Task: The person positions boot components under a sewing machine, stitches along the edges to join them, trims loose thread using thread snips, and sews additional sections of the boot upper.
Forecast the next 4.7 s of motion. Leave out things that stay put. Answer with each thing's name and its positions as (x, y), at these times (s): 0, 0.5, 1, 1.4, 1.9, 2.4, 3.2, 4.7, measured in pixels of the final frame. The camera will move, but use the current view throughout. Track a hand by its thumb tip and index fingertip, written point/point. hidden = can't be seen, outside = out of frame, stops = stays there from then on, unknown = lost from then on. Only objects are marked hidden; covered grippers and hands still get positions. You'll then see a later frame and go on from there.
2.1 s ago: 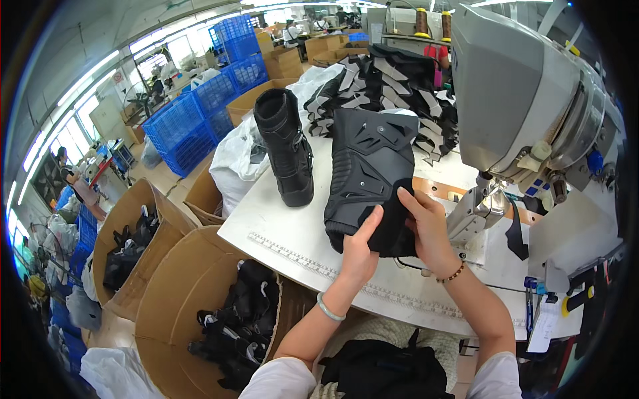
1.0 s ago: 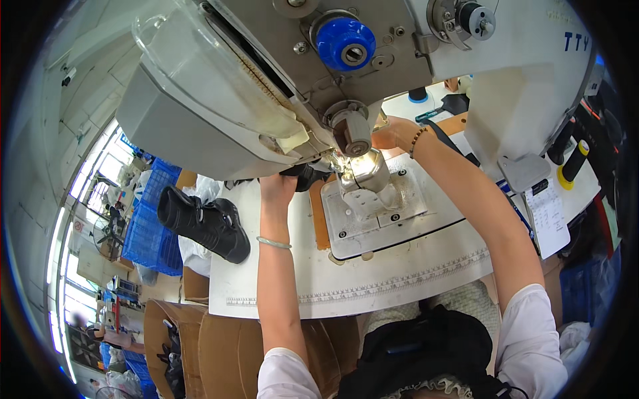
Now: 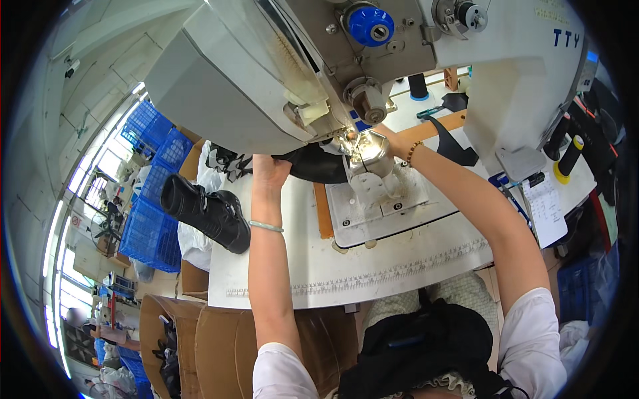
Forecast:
black boot upper: (315, 165) (323, 162) (316, 170) (321, 173) (326, 184) (328, 186) (331, 190) (333, 190)
left hand: (269, 127)/(276, 118) (307, 147)/(309, 145) (307, 156)/(310, 153) (313, 170)/(319, 164) (328, 192)/(339, 180) (334, 202)/(345, 185) (338, 206)/(350, 189) (333, 203)/(347, 186)
right hand: (356, 135)/(349, 133) (397, 134)/(397, 118) (378, 130)/(382, 117) (382, 132)/(382, 126) (381, 139)/(374, 127) (386, 146)/(376, 128) (391, 153)/(378, 131) (388, 144)/(382, 133)

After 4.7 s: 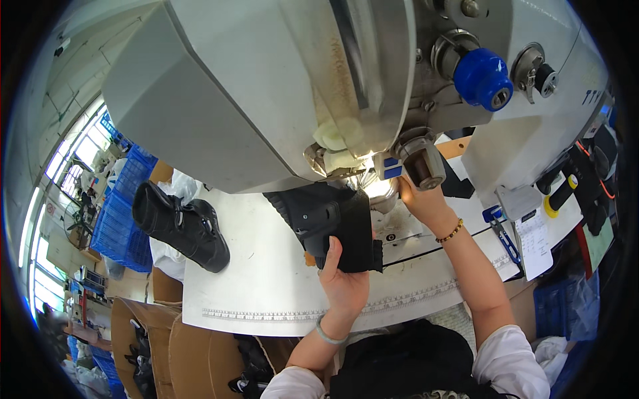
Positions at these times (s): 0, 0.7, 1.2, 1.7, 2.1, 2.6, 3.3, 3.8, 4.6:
black boot upper: (327, 221) (315, 210) (339, 218) (311, 203) (310, 210) (312, 205) (310, 219) (311, 217) (308, 206)
left hand: (328, 237)/(342, 217) (347, 267)/(352, 228) (327, 250)/(352, 222) (328, 257)/(345, 216) (346, 254)/(347, 216) (338, 258)/(348, 215) (343, 248)/(355, 217) (340, 244)/(354, 213) (322, 244)/(347, 208)
right hand: (391, 176)/(388, 164) (371, 244)/(360, 227) (355, 227)/(358, 234) (356, 234)/(362, 243) (365, 248)/(357, 238) (362, 265)/(354, 242) (415, 196)/(404, 186) (408, 188)/(385, 170) (409, 188)/(389, 169)

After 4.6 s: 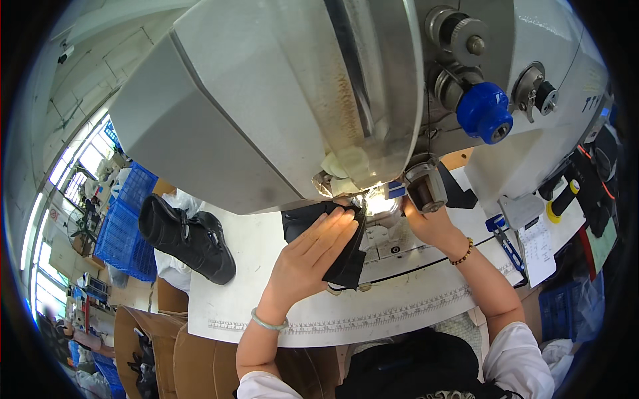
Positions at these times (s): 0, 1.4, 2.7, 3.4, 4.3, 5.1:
black boot upper: (315, 221) (317, 221) (323, 225) (314, 210) (304, 209) (299, 214)
left hand: (328, 258)/(353, 224) (331, 260)/(355, 220) (315, 274)/(359, 260) (322, 274)/(330, 255) (319, 268)/(330, 248) (339, 274)/(342, 255)
right hand: (413, 201)/(394, 184) (412, 208)/(390, 186) (384, 267)/(369, 257) (377, 258)/(385, 265) (402, 250)/(412, 249) (345, 256)/(318, 243)

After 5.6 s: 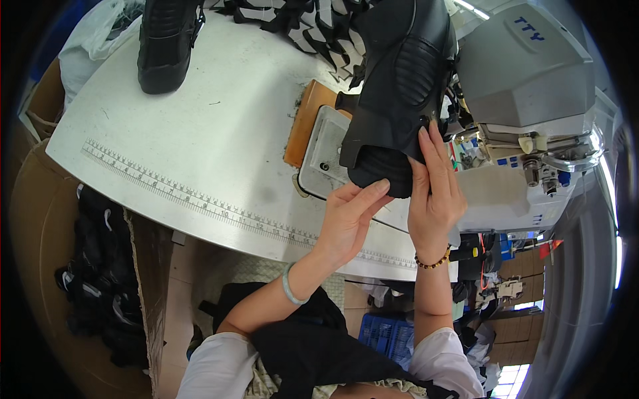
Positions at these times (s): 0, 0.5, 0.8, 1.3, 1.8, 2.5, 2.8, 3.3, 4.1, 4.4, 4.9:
black boot upper: (399, 95) (401, 93) (399, 92) (398, 94) (403, 95) (403, 88) (408, 88) (408, 88) (392, 119) (390, 126) (393, 132)
left hand: (377, 186)/(387, 177) (377, 179)/(385, 182) (370, 183)/(384, 182) (377, 184)/(366, 203) (372, 174)/(378, 184) (361, 166)/(367, 168) (359, 165)/(369, 155) (347, 155)/(369, 146) (345, 137)/(359, 134) (331, 134)/(345, 129) (325, 131)/(348, 130)
right hand: (413, 160)/(422, 132) (412, 163)/(420, 137) (411, 161)/(421, 136) (408, 166)/(417, 140) (408, 165)/(414, 142) (404, 166)/(405, 144) (400, 167)/(403, 143) (392, 173)/(401, 143) (412, 194)/(402, 189) (418, 186)/(403, 181) (424, 180)/(410, 180)

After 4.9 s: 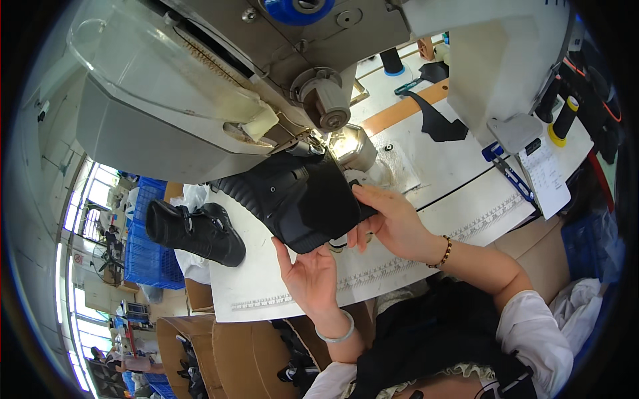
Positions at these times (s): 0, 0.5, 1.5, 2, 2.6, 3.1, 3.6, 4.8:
black boot upper: (298, 195) (296, 195) (309, 197) (310, 192) (300, 179) (292, 179) stops
left hand: (273, 241)/(284, 222) (282, 237)/(289, 218) (293, 239)/(297, 220) (288, 229)/(296, 212) (327, 223)/(330, 199) (330, 212)/(335, 187) (324, 210)/(336, 189) (322, 203)/(329, 186)
right hand: (360, 186)/(343, 207) (353, 192)/(347, 209) (354, 195)/(354, 201) (345, 189)/(351, 198) (341, 176)/(342, 189) (359, 171)/(354, 194) (358, 174)/(351, 192) (352, 182)/(353, 185)

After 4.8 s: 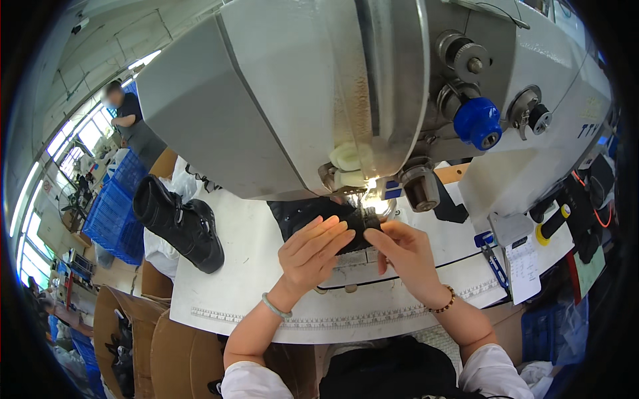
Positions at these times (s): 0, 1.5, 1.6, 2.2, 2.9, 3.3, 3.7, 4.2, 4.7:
black boot upper: (315, 213) (311, 214) (311, 214) (313, 213) (317, 209) (319, 210) (316, 211) (307, 207) (276, 190)
thread snips: (496, 267) (496, 267) (496, 267) (496, 267) (492, 256) (462, 279) (398, 230) (379, 208) hidden
left hand: (332, 245)/(348, 233) (348, 238)/(349, 235) (348, 237)/(349, 235) (347, 236)/(347, 229) (342, 227)/(340, 220) (347, 226)/(339, 217) (342, 223)/(334, 214) (347, 232)/(351, 228) (358, 231)/(355, 233)
right hand: (371, 236)/(368, 238) (372, 242)/(371, 230) (372, 241)/(371, 229) (376, 237)/(374, 220) (493, 270)/(498, 261) (466, 291)/(468, 281) (393, 242)/(391, 219) (386, 214)/(389, 203) (438, 231)/(454, 190)

